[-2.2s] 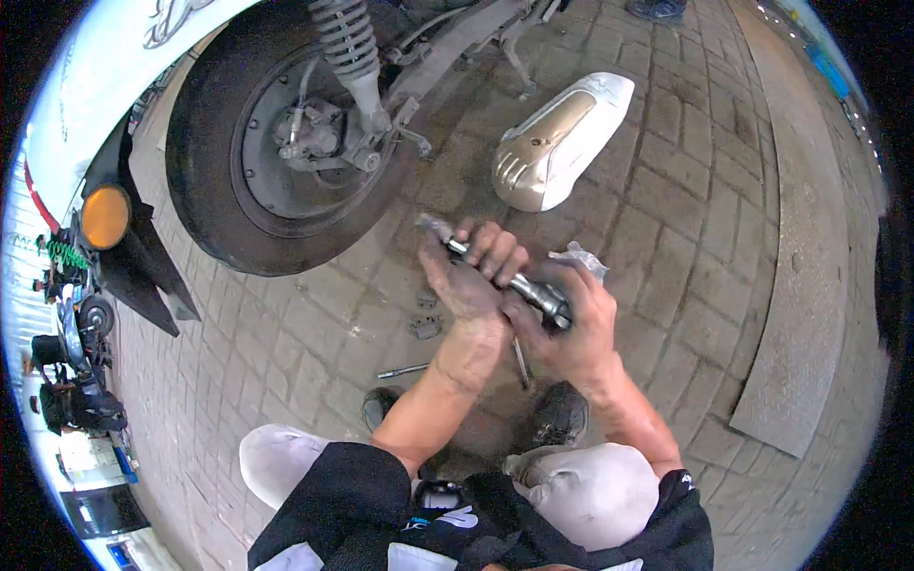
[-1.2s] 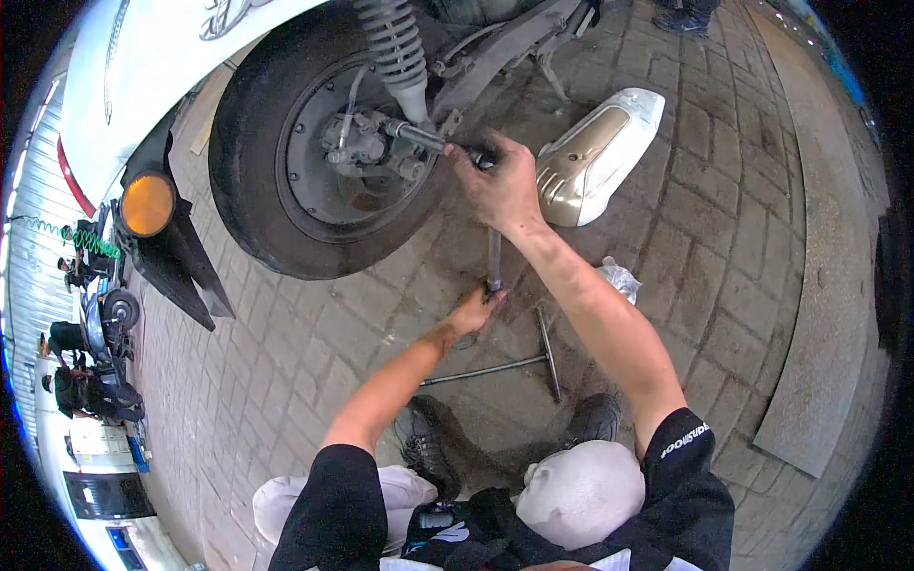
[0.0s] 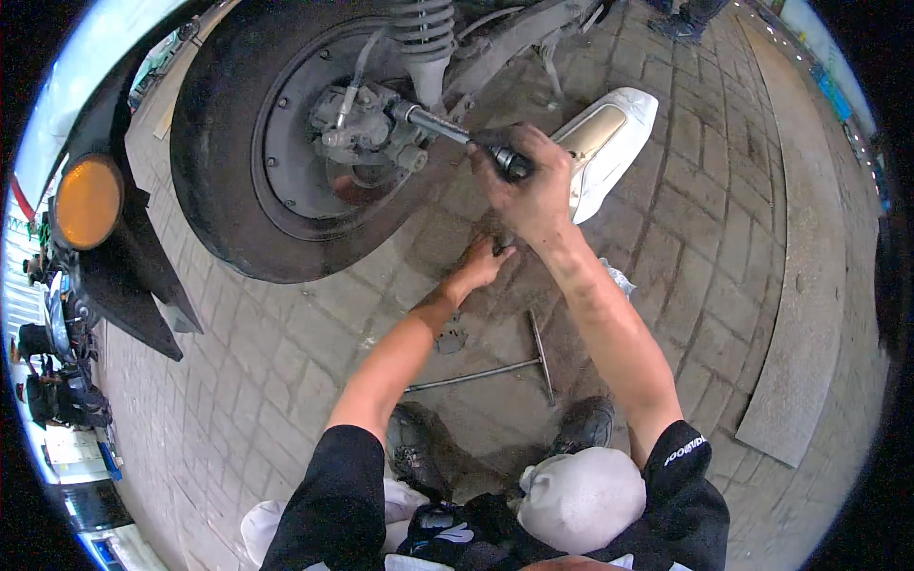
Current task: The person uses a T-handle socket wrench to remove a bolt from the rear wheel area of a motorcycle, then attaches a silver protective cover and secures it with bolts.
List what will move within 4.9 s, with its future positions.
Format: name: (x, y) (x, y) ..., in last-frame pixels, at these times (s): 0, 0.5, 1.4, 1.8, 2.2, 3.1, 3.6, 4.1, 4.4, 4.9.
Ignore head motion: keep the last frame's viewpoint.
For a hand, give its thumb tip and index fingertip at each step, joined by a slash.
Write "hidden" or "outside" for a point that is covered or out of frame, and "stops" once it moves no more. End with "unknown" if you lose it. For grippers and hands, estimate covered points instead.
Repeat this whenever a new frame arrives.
long chrome socket wrench with extension: (500, 178) (491, 231) (412, 261) (503, 297) (488, 261) (439, 295) (395, 313) (456, 305) (475, 270) (484, 260)
left hand: (510, 247)/(498, 234) (458, 344)/(454, 339) (314, 399)/(293, 437) (423, 388)/(412, 382) (465, 325)/(455, 312) (399, 365)/(398, 372) (320, 417)/(301, 440) (416, 378)/(403, 367) (476, 326)/(466, 312) (483, 308)/(471, 298)
right hand: (476, 148)/(486, 137) (477, 134)/(484, 131) (477, 120)/(470, 124) (534, 202)/(536, 189) (475, 216)/(481, 191) (447, 214)/(454, 196) (444, 202)/(444, 188) (480, 235)/(482, 215) (469, 227)/(468, 182) (465, 211)/(461, 183)

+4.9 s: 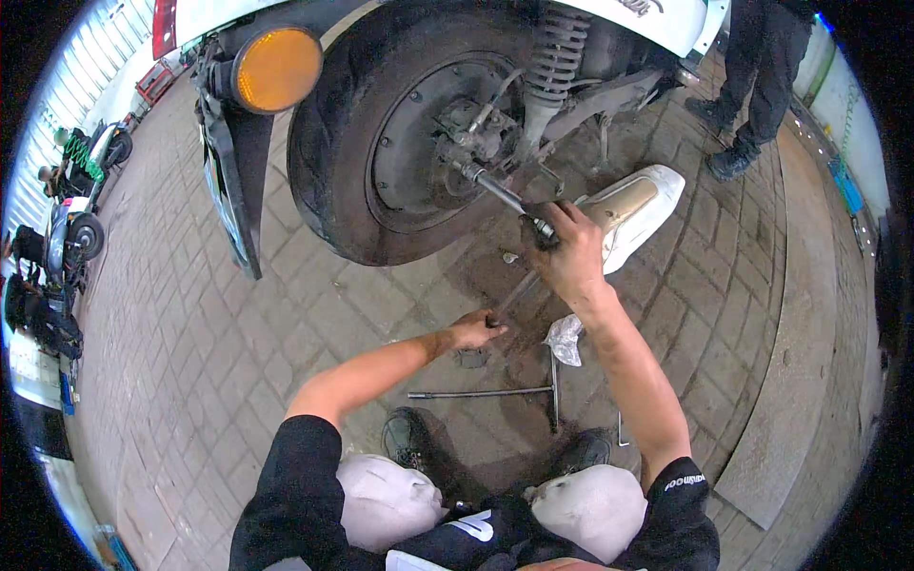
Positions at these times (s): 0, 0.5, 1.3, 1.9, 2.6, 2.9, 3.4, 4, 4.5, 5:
long chrome socket wrench with extension: (521, 285) (539, 282) (549, 296) (512, 304) (525, 256) (534, 267) (516, 184) (544, 218) (541, 263) (528, 265)
left hand: (503, 333)/(490, 324) (479, 337)/(483, 336) (459, 354)/(460, 366) (430, 368)/(403, 394) (501, 306)/(487, 305) (528, 302)/(509, 306) (558, 267)/(540, 271) (523, 304)/(509, 304) (473, 322)/(464, 342) (454, 328)/(435, 363)
right hand: (530, 232)/(534, 209) (545, 215)/(545, 206) (567, 203)/(565, 198) (543, 205)/(546, 213) (555, 200)/(563, 177) (556, 201)/(562, 183) (560, 208)/(552, 185) (553, 196)/(557, 178) (554, 174)/(562, 174) (560, 166)/(566, 168)

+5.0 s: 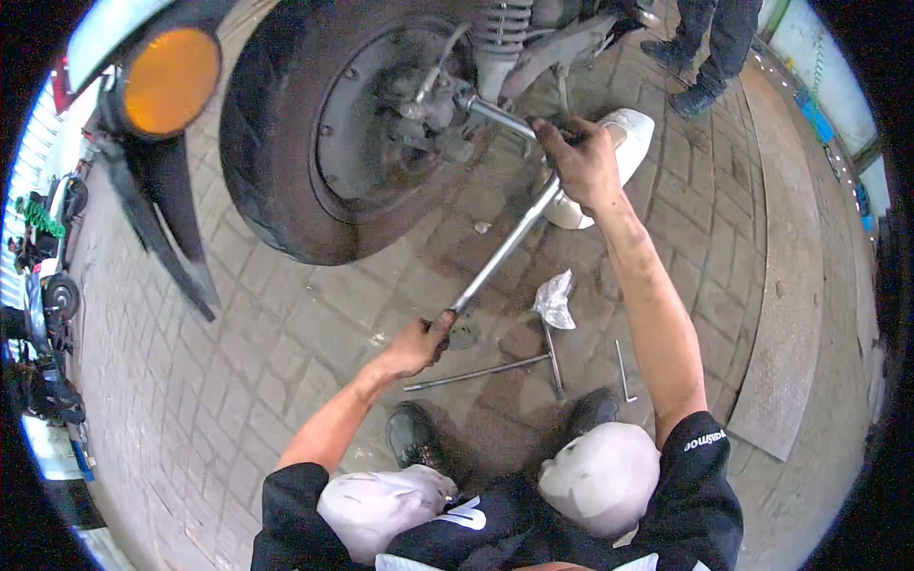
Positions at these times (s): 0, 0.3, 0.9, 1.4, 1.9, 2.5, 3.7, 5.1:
long chrome socket wrench with extension: (518, 233) (518, 229) (510, 264) (512, 262) (503, 273) (513, 281) (649, 356) (649, 356)
silver and gold protective cover: (617, 150) (617, 150) (617, 150) (617, 150) (617, 150) (617, 150) (636, 164) (574, 211)
left hand: (451, 311)/(437, 351) (453, 315)/(441, 352) (488, 318)/(469, 319) (496, 305)/(481, 306) (412, 353)/(414, 382) (412, 362)/(403, 384) (614, 218)/(589, 178) (551, 302)/(511, 262)
right hand: (542, 124)/(547, 126) (545, 127)/(546, 131) (516, 204)/(521, 182) (509, 207)/(511, 178) (510, 179)/(514, 170) (543, 198)/(544, 197) (637, 215)/(617, 215) (598, 263)/(581, 262)

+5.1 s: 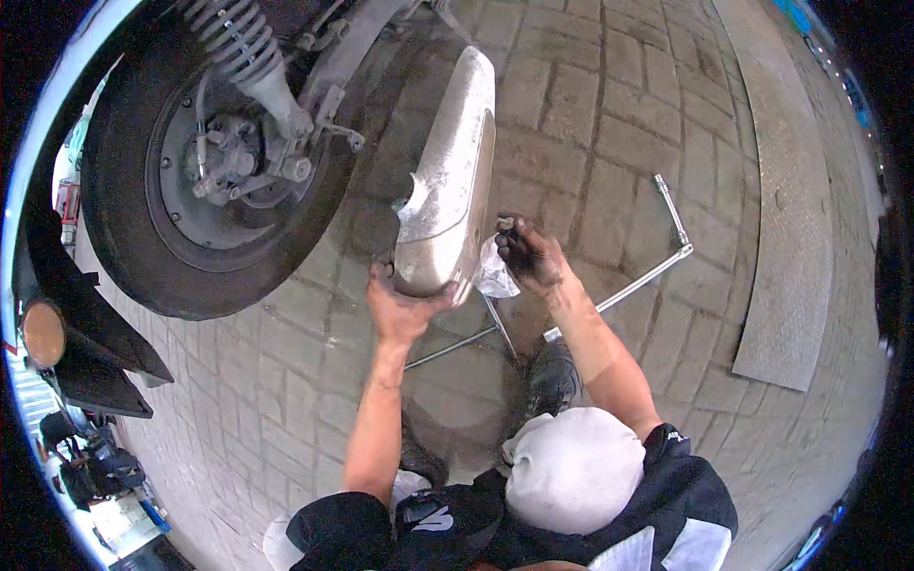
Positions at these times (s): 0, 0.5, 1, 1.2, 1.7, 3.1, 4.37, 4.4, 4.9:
silver and gold protective cover: (447, 183) (299, 227) (263, 259) (250, 243) (248, 217) (338, 92) (322, 98) stops
small metal bolt: (506, 223) hidden hidden hidden hidden hidden (366, 154) (365, 148) (355, 150)
left hand: (457, 288)/(405, 252) (468, 305)/(408, 263) (467, 327)/(424, 274) (456, 304)/(400, 241) (378, 210)/(284, 198) (316, 204)/(273, 211) (309, 205)/(249, 218) stops
right hand: (524, 218)/(504, 220) (503, 132)/(483, 139) (516, 151)/(496, 142) (503, 117)/(488, 107) (448, 46)/(445, 43) (448, 158)/(444, 156) (374, 166)/(380, 148) (373, 165)/(378, 146) (370, 175)/(370, 151)

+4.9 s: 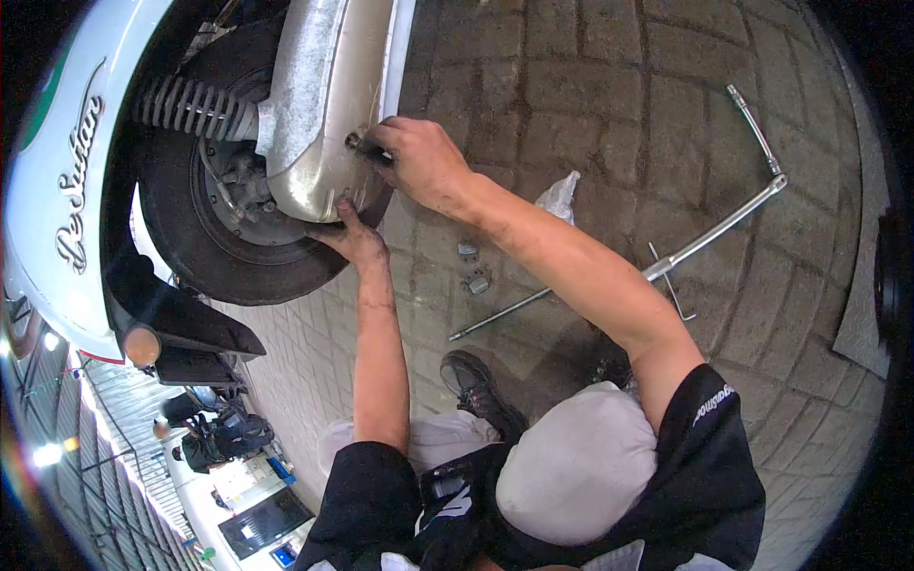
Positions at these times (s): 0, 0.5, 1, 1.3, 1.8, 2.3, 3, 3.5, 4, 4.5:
silver and gold protective cover: (334, 97) (335, 97) (343, 91) (335, 82) (319, 63) (315, 70) (306, 80) (311, 74) (319, 73) (335, 76)
left hand: (345, 198)/(303, 212) (343, 196)/(304, 205) (346, 192)/(309, 205) (351, 191)/(309, 202) (359, 188)/(311, 204) (365, 187)/(316, 204) stops
right hand: (378, 160)/(371, 139) (378, 160)/(372, 134) (387, 145)/(368, 130) (382, 151)/(366, 130) (385, 142)/(375, 127) (390, 148)/(369, 129) (385, 144)/(370, 128) (392, 140)/(373, 122) (386, 139)/(380, 125) (416, 145)/(423, 117)

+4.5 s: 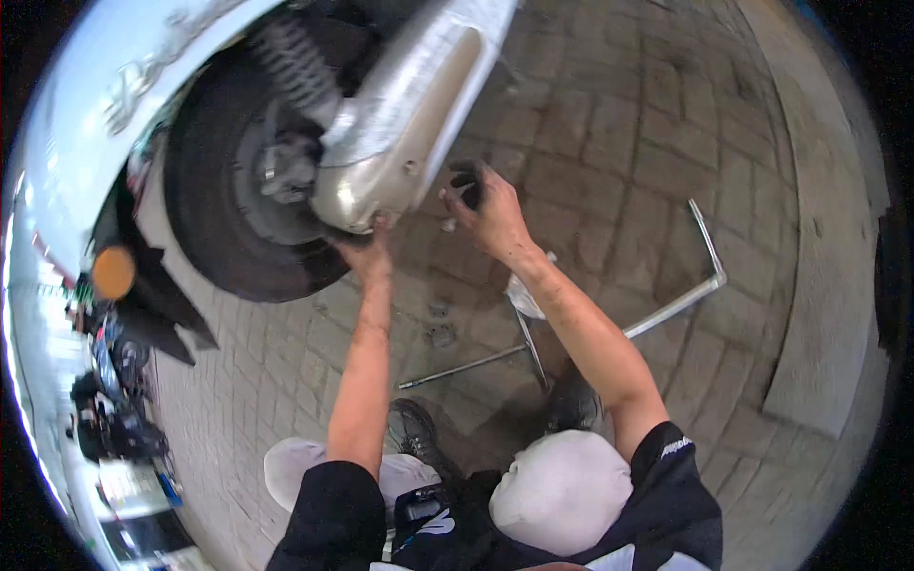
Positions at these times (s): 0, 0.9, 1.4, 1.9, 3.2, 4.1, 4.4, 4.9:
silver and gold protective cover: (411, 111) (395, 129) stops
T-handle socket wrench: (468, 367) (491, 357) (474, 363) (541, 242) (516, 211) (530, 211) stops
left hand: (383, 215)/(322, 221) (511, 361)/(504, 340) (474, 310)/(462, 303) (434, 265)/(430, 258) (602, 244)/(600, 227) (613, 251)/(616, 211) (623, 248)/(612, 235) (624, 247)/(616, 236)
right hand: (450, 196)/(460, 175) (575, 370)/(572, 350) (518, 354)/(512, 346) (642, 300)/(636, 280) (696, 253)/(654, 251) (680, 273)/(678, 269) (706, 297)/(704, 292) (711, 303)/(733, 264)

